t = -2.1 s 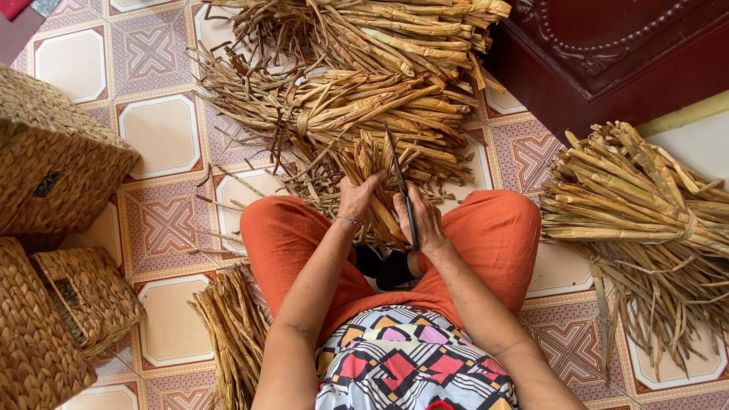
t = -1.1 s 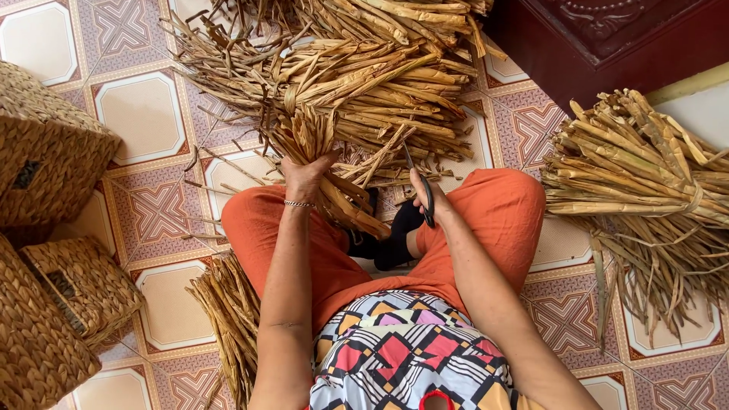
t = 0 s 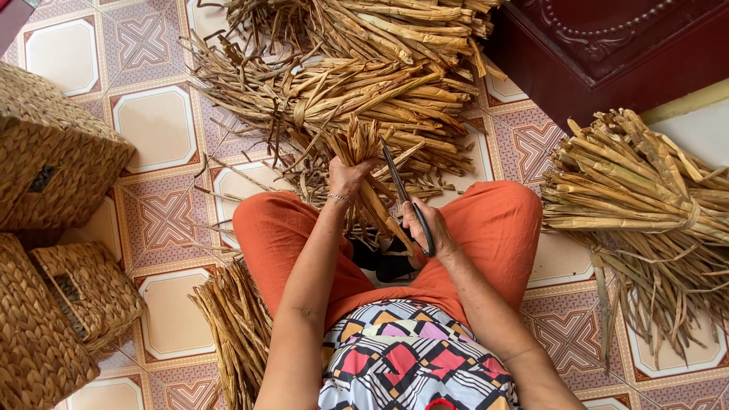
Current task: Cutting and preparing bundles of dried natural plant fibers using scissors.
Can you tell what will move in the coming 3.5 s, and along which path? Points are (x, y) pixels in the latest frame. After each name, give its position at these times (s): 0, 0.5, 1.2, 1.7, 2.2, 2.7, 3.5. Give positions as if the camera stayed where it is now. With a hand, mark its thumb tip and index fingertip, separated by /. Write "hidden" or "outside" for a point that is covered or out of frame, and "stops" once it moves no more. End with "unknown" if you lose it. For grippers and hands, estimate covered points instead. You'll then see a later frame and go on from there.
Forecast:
black-handled scissors: (408, 205) (405, 201) (414, 183) (428, 194) (416, 184) (408, 195) (411, 184)
handful bundle of dried stalks: (362, 177) (362, 181) (354, 180) (344, 179) (352, 180) (355, 179) (363, 184)
left hand: (375, 160)/(372, 152) (372, 168)/(368, 163) (368, 169)/(363, 161) (359, 169)/(355, 161) (363, 165)/(359, 159) (367, 165)/(364, 156) (378, 173)/(373, 164)
right hand: (407, 202)/(403, 211) (403, 199)/(400, 179) (414, 179)/(401, 184) (421, 172)/(421, 189) (414, 178)/(412, 196) (408, 198)/(400, 178) (406, 187)/(399, 183)

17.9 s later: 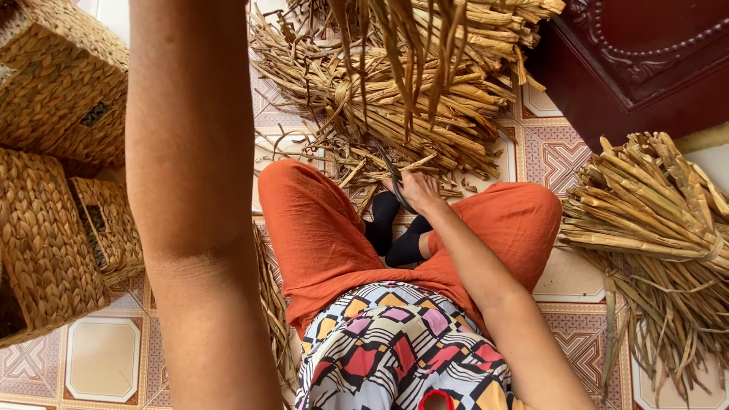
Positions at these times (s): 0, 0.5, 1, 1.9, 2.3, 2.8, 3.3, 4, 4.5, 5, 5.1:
black-handled scissors: (395, 182) (439, 195) (464, 175) (488, 180) (516, 204) (506, 201) (476, 187) (521, 206) (485, 226) (458, 254) (468, 248)
handful bundle of dried stalks: hidden hidden (33, 377) (244, 323) stops
small bunch of a few dried stalks: hidden hidden hidden (287, 213) (287, 213) (295, 211) (281, 95) (517, 183) (493, 196) (445, 219) (444, 217)
right hand: (384, 181)/(404, 188) (427, 185)/(435, 192) (452, 170)/(457, 182) (477, 175)/(481, 186) (505, 174)/(500, 179) (494, 189)/(495, 196) (470, 184)/(462, 186) (487, 213)/(503, 192) (458, 235)/(479, 213) (443, 259)/(453, 236) (461, 252)/(462, 234)

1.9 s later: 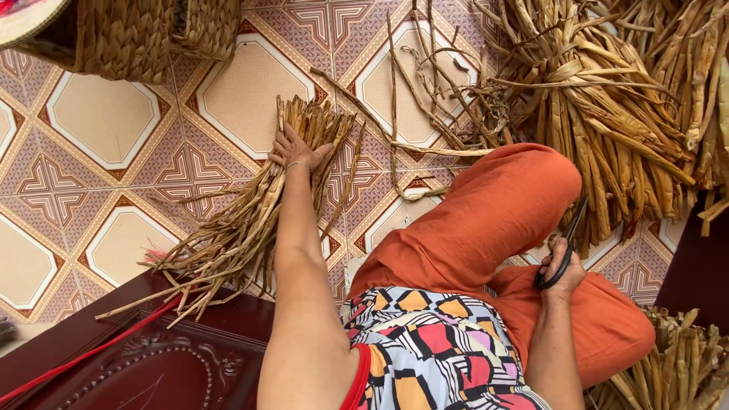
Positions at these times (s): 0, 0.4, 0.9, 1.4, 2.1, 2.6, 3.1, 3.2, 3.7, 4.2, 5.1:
black-handled scissors: (565, 248) (560, 279) (557, 272) (567, 255) (601, 310) (548, 294) (511, 298) (523, 301) (531, 297) (529, 292) (527, 299)
small bunch of a few dried stalks: (382, 131) (382, 131) (393, 133) (677, 99) (696, 345) (647, 324) (618, 326) (619, 324) (598, 330) (595, 331) (599, 337)
left hand: (331, 146)/(280, 121) (367, 148)/(393, 123) (388, 151)/(391, 151) (518, 104)/(505, 103) (527, 274)/(529, 267) (505, 273)/(520, 254) (545, 238)/(540, 241) (541, 241)/(534, 242) (525, 259)/(522, 256) (524, 262)/(523, 261) (527, 265)/(519, 249)
right hand: (563, 237)/(552, 246) (576, 250)/(566, 250) (558, 256)/(550, 260) (569, 252)/(552, 242) (572, 294)/(598, 288) (522, 282)/(554, 281) (498, 295)/(517, 280) (520, 303)/(524, 283) (539, 303)/(537, 276) (536, 295)/(515, 282) (533, 310)/(531, 278)

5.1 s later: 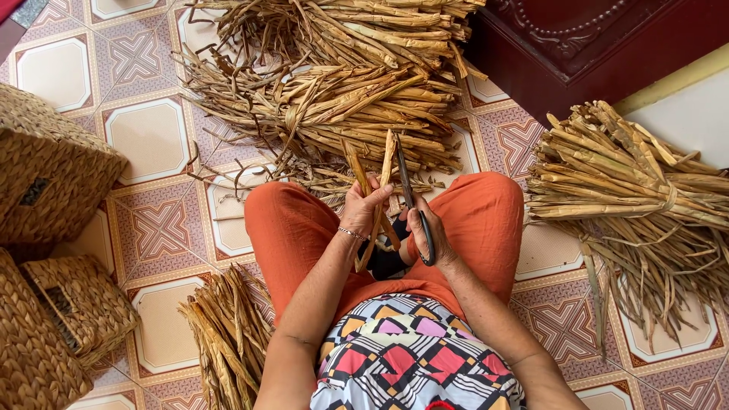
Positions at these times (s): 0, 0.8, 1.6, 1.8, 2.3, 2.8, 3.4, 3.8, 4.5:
black-handled scissors: (412, 205) (411, 202) (453, 180) (446, 176) (432, 181) (412, 186) (418, 189) (407, 222) (403, 191)
small bunch of a few dried stalks: (375, 199) (377, 200) (356, 186) (362, 188) (368, 163) (371, 173) (364, 169) (342, 159) (355, 166)
left hand: (388, 187)/(377, 183) (383, 181)/(384, 183) (357, 194)/(361, 192) (373, 201)/(380, 190) (382, 168)/(378, 160) (387, 162)/(387, 162) (372, 157)/(378, 159) (344, 143)/(347, 142) (369, 155)/(364, 153)
right hand: (412, 209)/(407, 188) (408, 201)/(406, 207) (461, 174)/(437, 176) (454, 171)/(432, 174) (434, 176)/(420, 177) (413, 185)/(408, 200) (422, 184)/(406, 198) (404, 206)/(400, 230) (394, 184)/(393, 196)

